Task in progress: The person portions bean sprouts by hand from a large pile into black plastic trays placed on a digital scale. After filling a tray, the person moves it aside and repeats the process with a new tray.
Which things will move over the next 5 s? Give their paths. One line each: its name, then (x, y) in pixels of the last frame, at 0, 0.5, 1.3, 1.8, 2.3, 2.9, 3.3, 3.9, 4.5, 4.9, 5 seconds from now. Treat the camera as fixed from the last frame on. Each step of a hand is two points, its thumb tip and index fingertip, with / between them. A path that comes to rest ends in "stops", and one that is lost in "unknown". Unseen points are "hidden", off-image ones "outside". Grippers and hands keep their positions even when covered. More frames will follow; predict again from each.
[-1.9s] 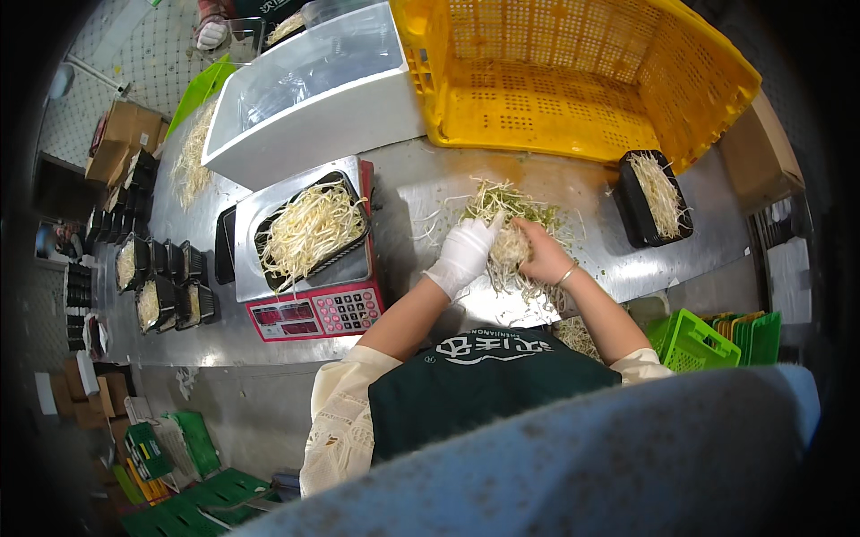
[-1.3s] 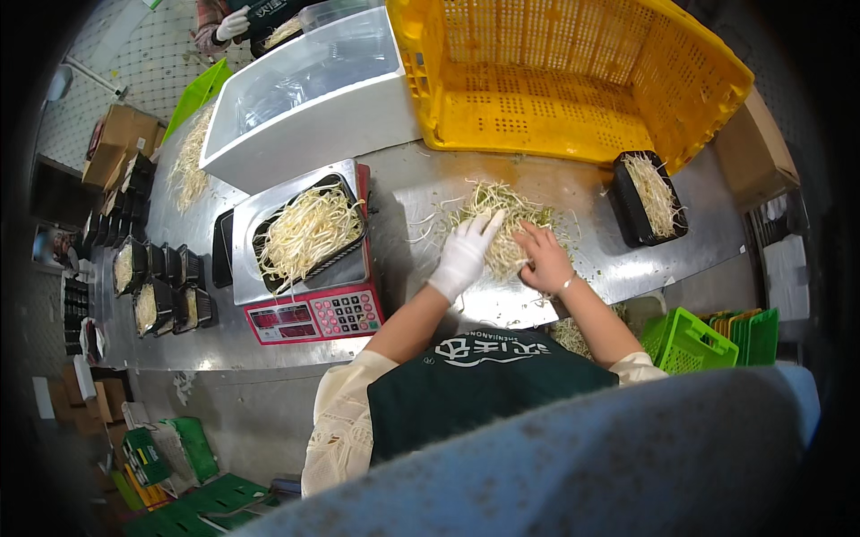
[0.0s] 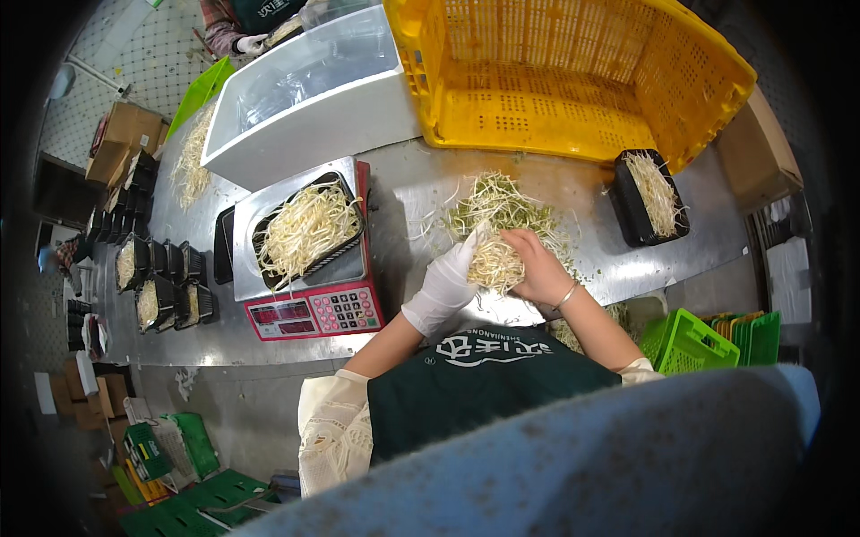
handful of white bean sprouts: (496, 264) (490, 267) (498, 264) (495, 265) (468, 262) (529, 214) (390, 224) (221, 258) hidden hidden hidden
left hand: (476, 270)/(482, 230) (458, 301)/(477, 266) (475, 272)/(479, 224) (463, 280)/(472, 247) (461, 286)/(455, 270) (450, 299)/(449, 288) (255, 280)/(206, 269) (213, 259)/(189, 220) (187, 275)/(175, 242) (236, 282)/(207, 225) (250, 266)/(223, 213)
right hand: (509, 278)/(500, 236) (519, 276)/(516, 240) (514, 278)/(502, 233) (516, 273)/(514, 237) (478, 287)/(483, 239) (554, 207)/(509, 189) (410, 217)/(372, 192) (244, 282)/(224, 246) (253, 262)/(250, 202) (243, 270)/(246, 219) (249, 260)/(254, 218)

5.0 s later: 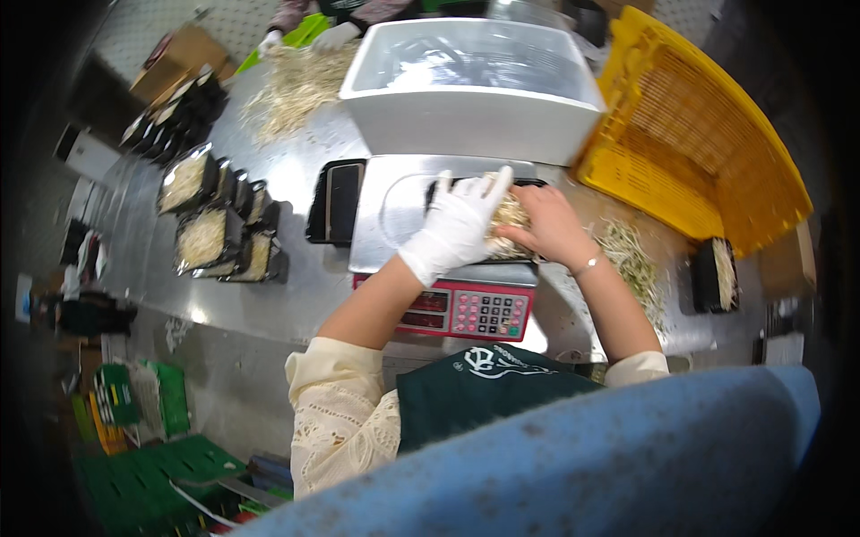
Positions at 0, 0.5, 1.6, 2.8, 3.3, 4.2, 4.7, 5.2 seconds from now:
yellow plastic crate: (685, 141) (685, 141) (685, 141) (701, 176) (717, 232) (666, 422) (628, 535) outside
lime green plastic basket: (744, 360) (744, 360) (744, 360) (708, 433) (667, 442) (670, 503) stops
pile of greenish sprout scraps: (628, 266) (628, 266) (706, 357) hidden hidden hidden hidden hidden
left hand: (503, 241)/(506, 169) (583, 318)/(588, 286) (707, 362)/(724, 342) (724, 174)/(711, 156) (738, 330)/(733, 310) (615, 508)/(614, 503) outside outside
right hand: (502, 234)/(514, 189) (674, 286)/(689, 281) (729, 332)/(731, 328) (702, 411)/(708, 409) (638, 437)/(649, 429) outside outside outside

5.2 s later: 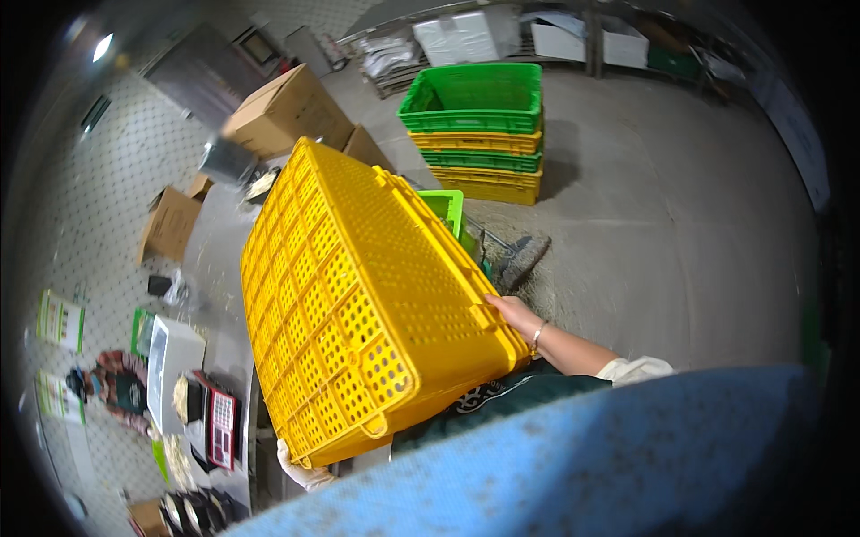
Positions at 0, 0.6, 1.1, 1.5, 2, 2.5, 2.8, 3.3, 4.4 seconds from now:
yellow plastic crate: (376, 302) (461, 167) (598, 263) (607, 237) (633, 205) outside (563, 18) (549, 35) (485, 51)
left hand: (270, 445)/(275, 421) (594, 505)/(556, 472) (709, 470)/(672, 452) outside/(698, 533) (793, 319)/(759, 307) (584, 89)/(576, 97) (564, 101)/(568, 107) (497, 11)/(471, 18) (496, 63)/(485, 70)
right hand: (486, 293)/(479, 306) (597, 110)/(575, 129) (666, 245)/(652, 259) (689, 255)/(674, 265) (675, 150)/(663, 158) (654, 2)/outside (629, 44)/(626, 39) (597, 58)/(591, 54) (540, 38)/(537, 39)

